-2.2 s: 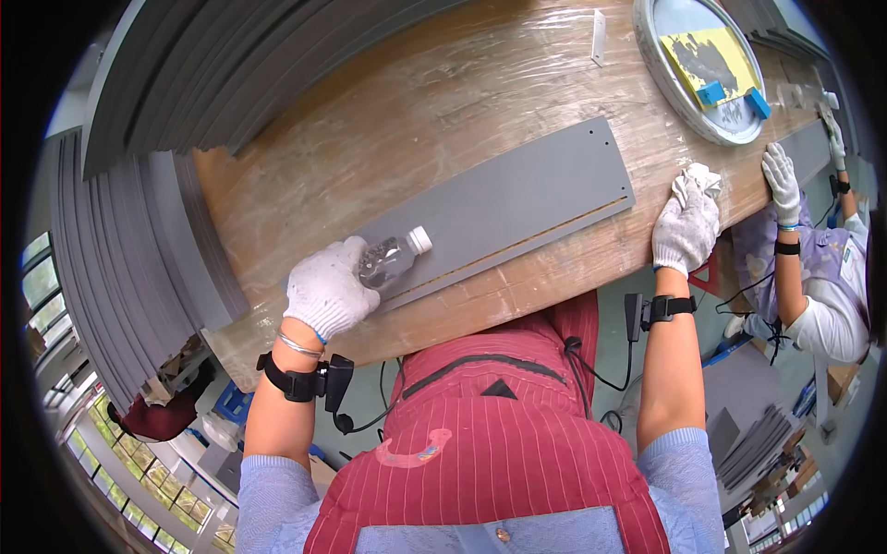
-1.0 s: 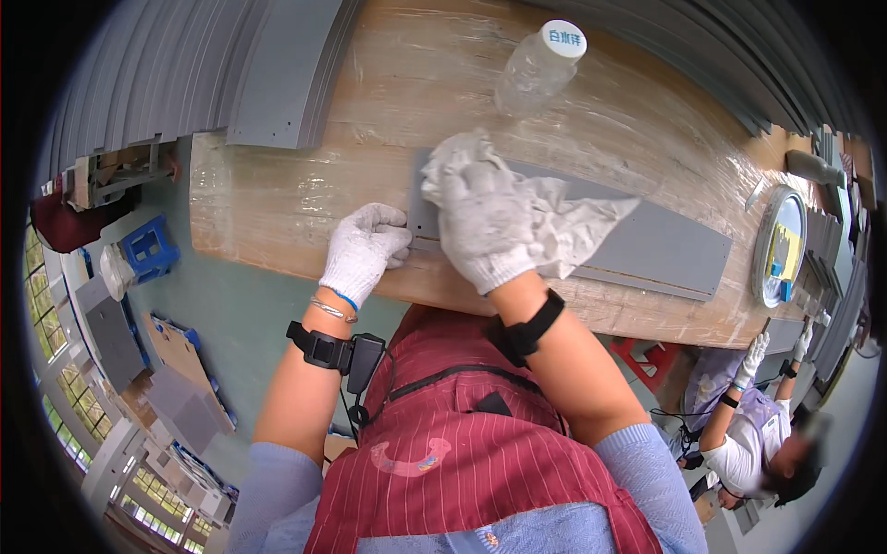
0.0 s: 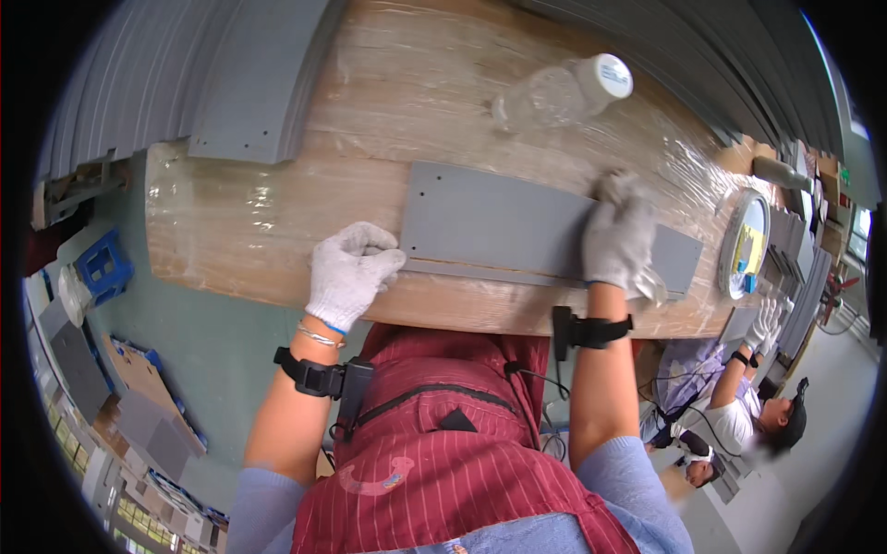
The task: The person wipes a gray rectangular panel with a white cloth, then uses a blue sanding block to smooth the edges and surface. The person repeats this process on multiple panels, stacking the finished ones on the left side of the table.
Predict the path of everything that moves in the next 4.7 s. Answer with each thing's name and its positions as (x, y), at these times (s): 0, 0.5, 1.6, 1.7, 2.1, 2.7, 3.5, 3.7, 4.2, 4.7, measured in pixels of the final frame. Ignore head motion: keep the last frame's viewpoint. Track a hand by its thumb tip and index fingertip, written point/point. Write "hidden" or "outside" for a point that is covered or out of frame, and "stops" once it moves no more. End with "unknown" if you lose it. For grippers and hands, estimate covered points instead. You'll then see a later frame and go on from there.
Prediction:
white cloth: (626, 233) (678, 226) (682, 258) (667, 229) (680, 238) (452, 208) (378, 226) (579, 270) (512, 187) (676, 277)
left hand: (400, 255)/(391, 248) (354, 255)/(346, 248) (320, 218)/(310, 227) (319, 221)/(309, 232) (323, 227)/(313, 240) (353, 234)/(347, 241) (336, 210)/(354, 220) (346, 213)/(364, 226) (330, 213)/(333, 216) (334, 205)/(321, 210)
right hand: (609, 196)/(620, 192) (665, 226)/(685, 214) (715, 257)/(720, 245) (632, 245)/(676, 217) (672, 257)/(690, 240) (479, 254)/(482, 231) (380, 282)/(380, 255) (601, 254)/(604, 240) (523, 232)/(525, 202) (680, 288)/(688, 274)

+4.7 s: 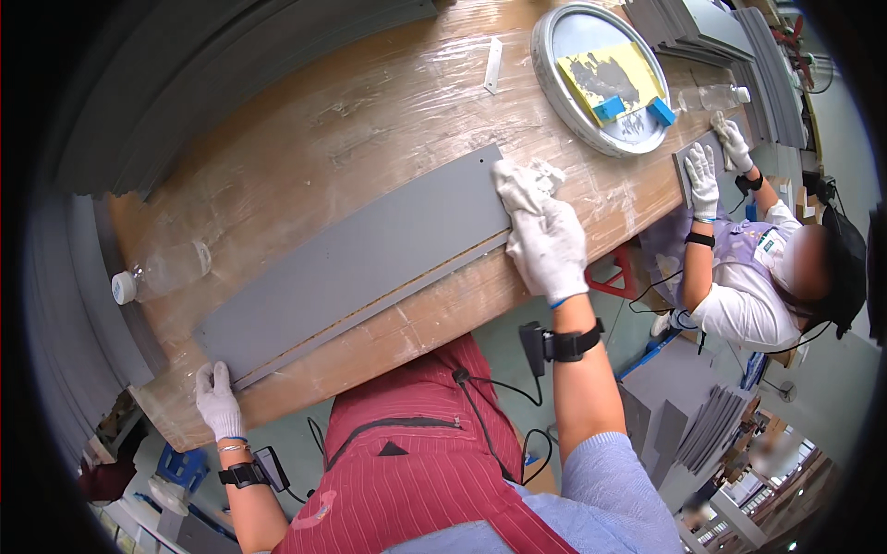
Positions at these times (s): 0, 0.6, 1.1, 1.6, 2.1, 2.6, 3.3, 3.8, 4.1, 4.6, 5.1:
white cloth: (527, 198) (512, 183) (500, 181) (559, 193) stops
gray rectangular panel: (360, 263) (360, 263) (360, 263) (326, 283) (338, 299) (342, 293) (326, 294) (269, 298) (279, 261) (285, 213) (270, 202)
blue sanding block: (608, 108) (608, 108) (608, 108) (611, 107) (623, 99) (625, 104) (635, 114) (628, 70) (196, 406) (198, 512) (187, 507)
left hand: (213, 364)/(213, 370) (215, 367)/(221, 376) (202, 389)/(212, 376) (187, 400)/(206, 401) (193, 417)/(206, 407) (192, 408)/(206, 399) (191, 399)/(202, 387) (128, 433)/(158, 380) (104, 441)/(138, 375) (113, 441)/(127, 394) (117, 452)/(114, 399)
right hand: (528, 212)/(531, 186) (509, 198)/(513, 176) (504, 197)/(505, 175) (610, 122)/(626, 107) (622, 100)/(637, 88) (625, 103)/(639, 93) (632, 112)/(648, 100) (632, 100)/(630, 43) (217, 475)/(100, 386) (209, 525)/(164, 528) (203, 527)/(161, 524)

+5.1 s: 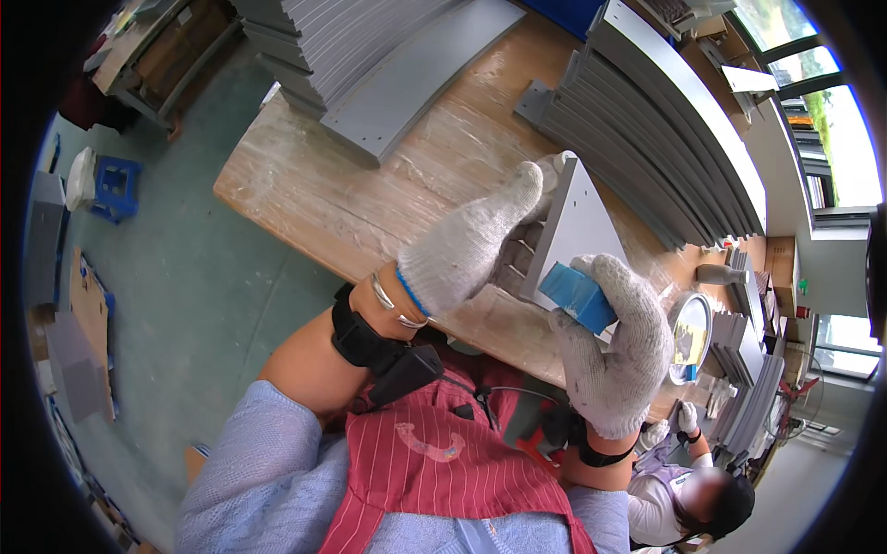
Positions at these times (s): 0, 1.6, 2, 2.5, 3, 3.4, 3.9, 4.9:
gray rectangular panel: (579, 235) (581, 300) (566, 280) (594, 295) (601, 298) (600, 297) (587, 288) (561, 318)
blue sanding block: (579, 296) (621, 185) (636, 307) (593, 383) (579, 381) (574, 379) (645, 373) (561, 254)
left hand: (534, 176)/(569, 185) (532, 299)/(555, 261) (541, 257)/(542, 232) (584, 261)/(580, 258) (583, 260)/(578, 261) (583, 257)/(579, 259) (567, 281)/(567, 248) (498, 297)/(504, 258)
right hand: (556, 318)/(588, 273) (627, 213)/(621, 140) (605, 314)/(663, 282) (555, 372)/(625, 368) (540, 375)/(603, 367) (534, 376)/(589, 368) (612, 364)/(672, 354) (552, 266)/(596, 236)

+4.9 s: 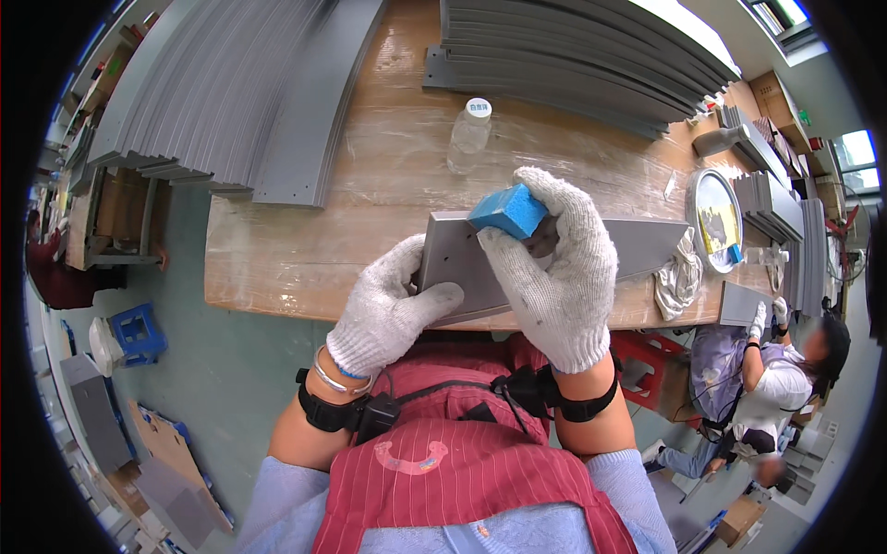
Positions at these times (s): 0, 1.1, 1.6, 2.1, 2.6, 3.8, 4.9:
gray rectangular panel: (568, 263) (532, 254) (542, 267) (562, 279) (555, 283) (553, 284) (556, 270)
blue sanding block: (507, 213) (696, 224) (714, 241) (719, 275) (704, 265) (699, 270) (692, 330)
left hand: (459, 290)/(455, 245) (374, 274)/(357, 238) (386, 234)/(382, 218) (439, 223)/(435, 218) (432, 223)/(425, 215) (432, 218)/(422, 214) (433, 209)/(427, 212)
right hand: (489, 237)/(521, 180) (690, 222)/(698, 220) (716, 242)/(715, 235) (720, 273)/(719, 270) (699, 268)/(708, 259) (697, 270)/(701, 267) (689, 326)/(698, 329)

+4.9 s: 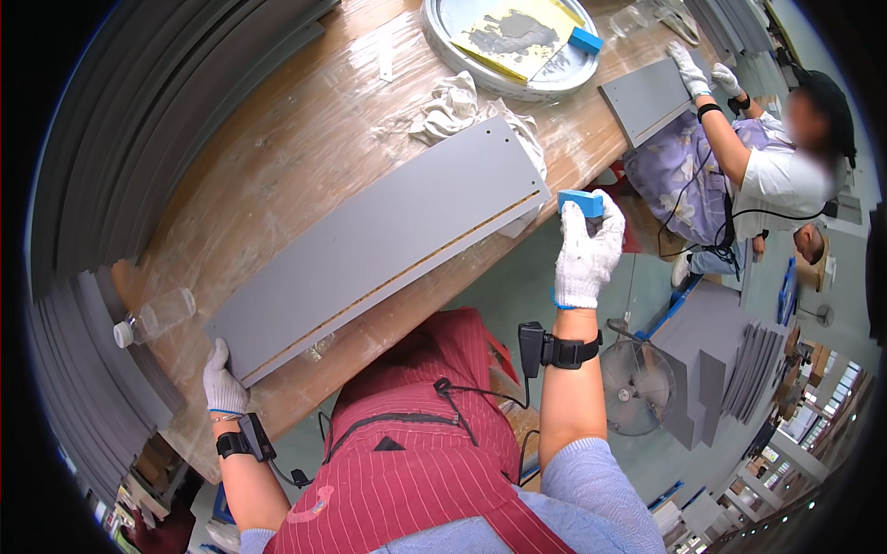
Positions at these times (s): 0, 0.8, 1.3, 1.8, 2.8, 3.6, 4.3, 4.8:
gray rectangular panel: (381, 242) (349, 257) (306, 305) (251, 385) (244, 396) (220, 469) (229, 446) (231, 457)
blue sanding block: (581, 205) (410, 269) (391, 303) (320, 408) (273, 489) (325, 423) (137, 455) (154, 469)
left hand: (218, 339)/(228, 329) (220, 370)/(237, 361) (211, 399)/(221, 374) (208, 421)/(224, 392) (206, 430)/(212, 394) (210, 476)/(161, 469) (237, 468)/(205, 412) (225, 460)/(189, 411)
right hand: (569, 205)/(592, 193) (409, 272)/(431, 241) (380, 311)/(400, 283) (318, 412)/(317, 399) (282, 486)/(262, 491) (316, 453)/(324, 371) (160, 462)/(115, 447) (175, 475)/(134, 463)

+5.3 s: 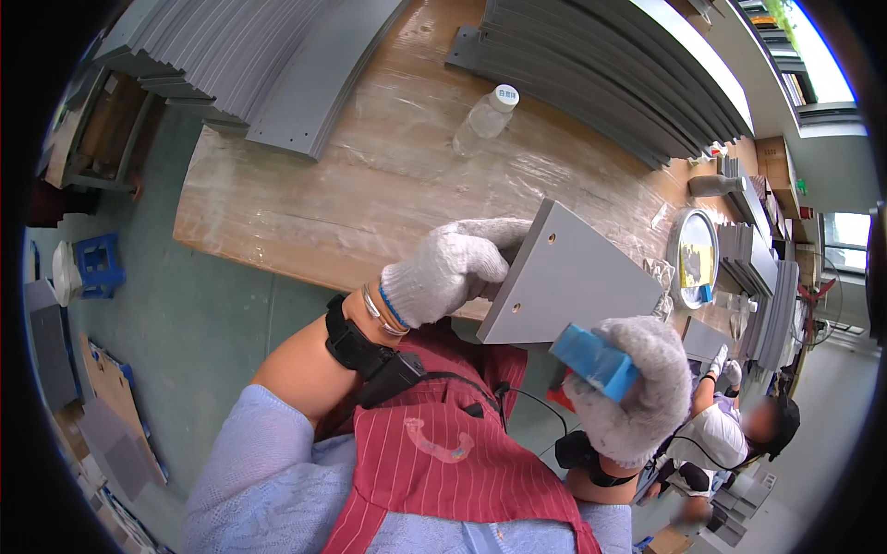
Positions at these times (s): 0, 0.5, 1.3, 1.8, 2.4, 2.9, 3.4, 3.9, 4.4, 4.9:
gray rectangular panel: (575, 280) (574, 307) (553, 305) (572, 300) (551, 289) (542, 285) (512, 282) (510, 281) (562, 242) (563, 252)
blue sanding block: (595, 361) (615, 243) (593, 257) (621, 273) (623, 267) (668, 298) (671, 303) (678, 302) (708, 309) (687, 247)
left hand: (519, 264)/(550, 230) (550, 315)/(560, 277) (543, 301)/(547, 264) (518, 284)/(520, 254) (458, 253)/(458, 219) (431, 224)/(418, 190) (388, 201)/(388, 183) (384, 188)/(383, 182) (446, 185)/(445, 187) (462, 190)/(456, 191)
right hand: (570, 373)/(616, 330) (599, 276)/(627, 203) (569, 269)/(607, 236) (604, 277)/(632, 257) (614, 273)/(638, 260) (663, 298)/(674, 296) (669, 302)/(676, 302) (680, 303)/(680, 299) (709, 310)/(710, 307) (687, 246)/(691, 249)

